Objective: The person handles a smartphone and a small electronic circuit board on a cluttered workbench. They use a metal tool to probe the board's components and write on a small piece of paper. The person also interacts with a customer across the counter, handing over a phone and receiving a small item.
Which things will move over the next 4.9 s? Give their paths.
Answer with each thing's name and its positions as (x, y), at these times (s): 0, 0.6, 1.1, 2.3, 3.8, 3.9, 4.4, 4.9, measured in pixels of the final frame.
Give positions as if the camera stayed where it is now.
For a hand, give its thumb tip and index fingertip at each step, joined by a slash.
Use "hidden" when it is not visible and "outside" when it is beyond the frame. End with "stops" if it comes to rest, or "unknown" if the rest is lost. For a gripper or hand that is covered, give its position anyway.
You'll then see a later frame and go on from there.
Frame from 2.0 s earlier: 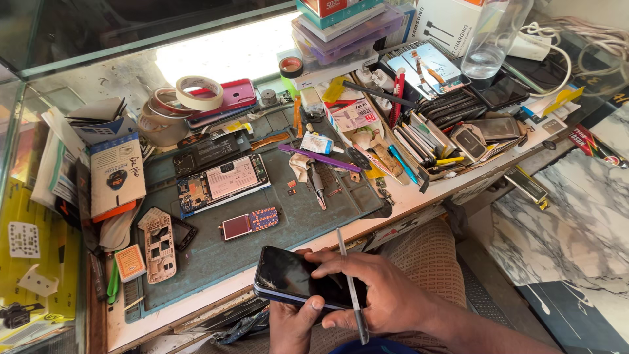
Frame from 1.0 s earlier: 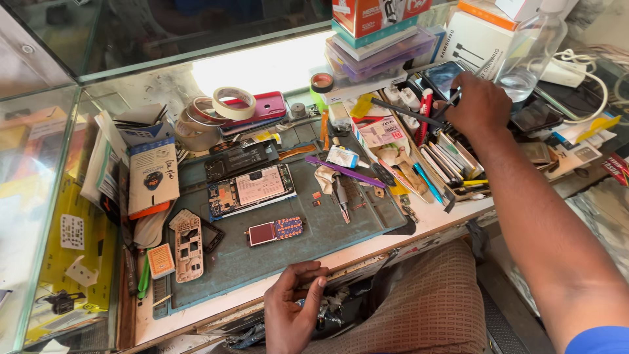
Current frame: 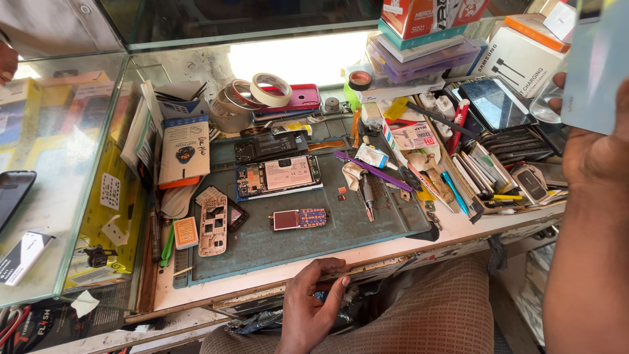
dark smartphone stack: (495, 103) (485, 98) (482, 96) (347, 308) (358, 320) (352, 318) (344, 327) (350, 316)
ballpoint pen with black cap: (550, 110) (510, 100) (509, 98) (415, 164) (441, 156) (436, 174) (407, 282) hidden
green rubber band: hidden hidden hidden hidden (414, 167) (391, 226) (361, 279) (330, 334)
left hand: (344, 278)/(343, 262) (346, 279)/(343, 267) (346, 276)/(342, 265) (331, 294)/(354, 261) outside/(382, 289) outside/(375, 283) outside/(377, 324) (336, 333)/(334, 297)
right hand: (621, 93)/(597, 58) (482, 114)/(501, 100) (475, 119)/(495, 103) (433, 159)/(430, 157) (423, 179)/(422, 168) (401, 241)/(397, 231) (380, 310)/(374, 309) outside

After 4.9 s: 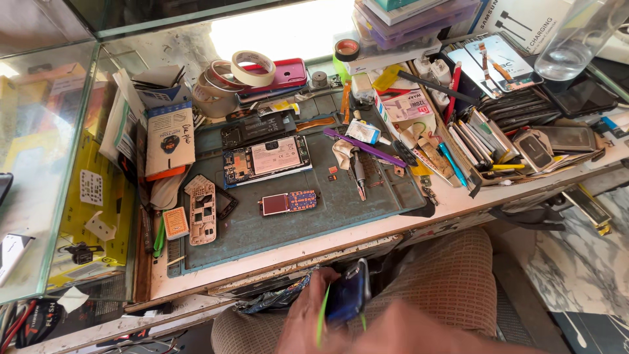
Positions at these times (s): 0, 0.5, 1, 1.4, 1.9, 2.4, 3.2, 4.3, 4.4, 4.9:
dark smartphone stack: (347, 293) (322, 276) (389, 226) (501, 62) (486, 61) (489, 68) (489, 68) hidden hidden hidden
ballpoint pen with black cap: hidden hidden hidden hidden hidden hidden (349, 296) (310, 261) stops
green rubber band: (323, 313) (330, 281) (388, 228) (441, 128) (481, 54) (484, 60) (484, 60) hidden hidden hidden
left hand: (335, 310)/(332, 276) (299, 306)/(330, 258) (328, 287)/(365, 229) (338, 308)/(354, 280) (328, 302)/(339, 280) (318, 296)/(323, 299) (192, 327)/(204, 329) (85, 336)/(82, 331) (99, 332)/(96, 328) (102, 333)/(101, 322)
right hand: (352, 344)/(339, 339) (335, 351)/(345, 260) (380, 273)/(397, 213) (488, 89)/(537, 52) (473, 90)/(510, 72) (486, 141)/(487, 138) (319, 280)/(320, 240) (286, 245)/(279, 234) stops

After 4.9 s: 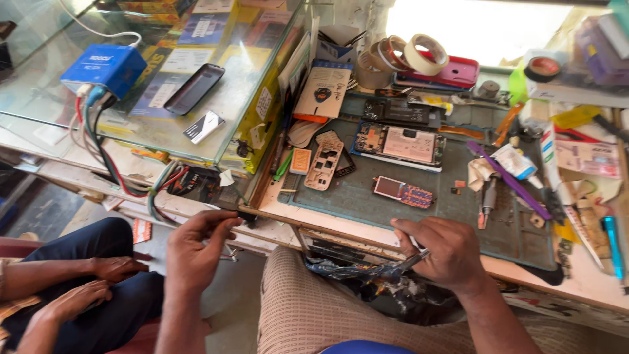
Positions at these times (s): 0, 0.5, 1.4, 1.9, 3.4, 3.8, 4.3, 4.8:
ballpoint pen with black cap: (415, 258) (417, 250) (419, 239) (415, 243) (368, 282) (384, 289) (413, 282) (471, 262)
small pale yellow paper: hidden hidden (285, 211) (285, 211) (283, 254) (330, 263) (360, 257) (416, 255)
left hand: (231, 222)/(233, 213) (176, 233)/(180, 235) (227, 230)/(228, 226) (244, 213)/(245, 212) (260, 256)/(260, 250) (303, 254)/(314, 250) (345, 287)/(341, 261) (390, 259)/(393, 253)
right hand: (397, 232)/(397, 223) (396, 229)/(396, 219) (398, 219)/(397, 214) (391, 224)/(393, 217) (339, 273)/(336, 254) (354, 281)/(355, 265) (374, 272)/(379, 253) (426, 260)/(433, 242)

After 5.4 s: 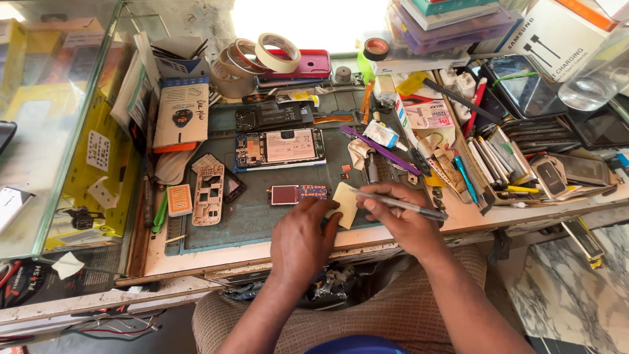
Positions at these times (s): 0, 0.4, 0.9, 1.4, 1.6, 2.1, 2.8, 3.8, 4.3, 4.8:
ballpoint pen with black cap: (398, 204) (391, 204) (392, 187) (382, 187) (377, 181) (373, 186) (374, 185) (377, 181) (393, 193) (372, 208)
small pale yellow paper: (345, 205) (342, 202) (344, 198) (342, 196) (341, 195) (340, 192) (340, 193) (342, 194) stops
left hand: (339, 216)/(334, 207) (345, 243)/(340, 221) (360, 251)/(343, 216) stops
right hand: (372, 201)/(364, 194) (356, 199)/(354, 195) (356, 191)/(357, 188) (347, 198)/(345, 193) (347, 202)/(347, 197) (345, 207)/(346, 200) (345, 204)/(347, 199) (348, 200)/(349, 196) (355, 179)/(351, 173) (346, 192)/(344, 173)

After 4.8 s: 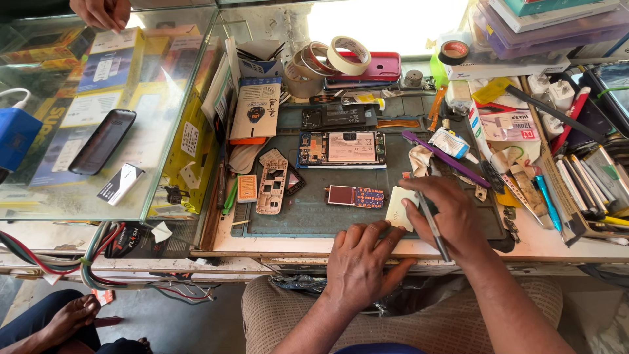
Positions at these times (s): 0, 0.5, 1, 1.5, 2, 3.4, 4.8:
ballpoint pen with black cap: (431, 222) (441, 219) (464, 223) (460, 226) (459, 231) (448, 221) (470, 217)
small pale yellow paper: (400, 208) (407, 209) (402, 223) (243, 281) (245, 258) hidden hidden
left hand: (410, 261)/(398, 228) (410, 263)/(399, 230) (398, 236)/(390, 213) (242, 288)/(242, 289) (245, 265)/(230, 258) (330, 218)/(324, 219) (341, 213)/(336, 211)
right hand: (404, 202)/(405, 182) (413, 201)/(412, 178) (426, 214)/(432, 194) (425, 205)/(426, 197) (419, 204)/(420, 197) (439, 191)/(437, 179) (447, 187)/(449, 178)

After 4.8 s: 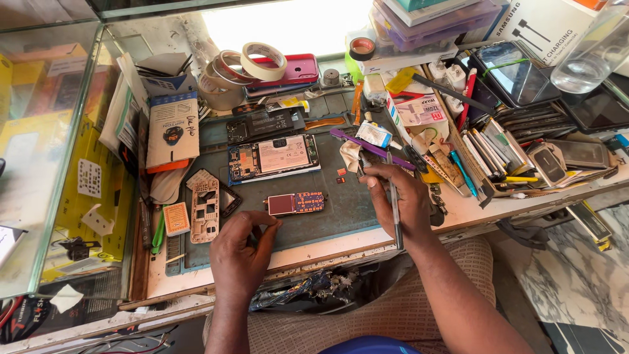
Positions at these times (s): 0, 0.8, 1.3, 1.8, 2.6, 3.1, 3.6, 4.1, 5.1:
ballpoint pen with black cap: (394, 202) (395, 199) (392, 199) (388, 200) (365, 206) (372, 206) (378, 200) (362, 187) (353, 185)
keypad phone circuit board with screen: (296, 204) (296, 204) (296, 204) (291, 204) (283, 219) (285, 220) (284, 219) (278, 217) (282, 243)
left hand: (276, 224)/(269, 223) (269, 226)/(264, 237) (288, 228)/(268, 190) (283, 220)/(277, 183) (268, 235)/(260, 195) (272, 235)/(255, 191) (272, 234)/(253, 191) (264, 227)/(242, 189) (282, 261)/(257, 211)
right hand: (370, 178)/(370, 169) (373, 174)/(372, 165) (370, 176)/(366, 167) (364, 177)/(363, 168) (356, 190)/(342, 178) (356, 182)/(351, 174) (362, 176)/(362, 170) (372, 178)/(350, 167) (312, 249)/(306, 235)

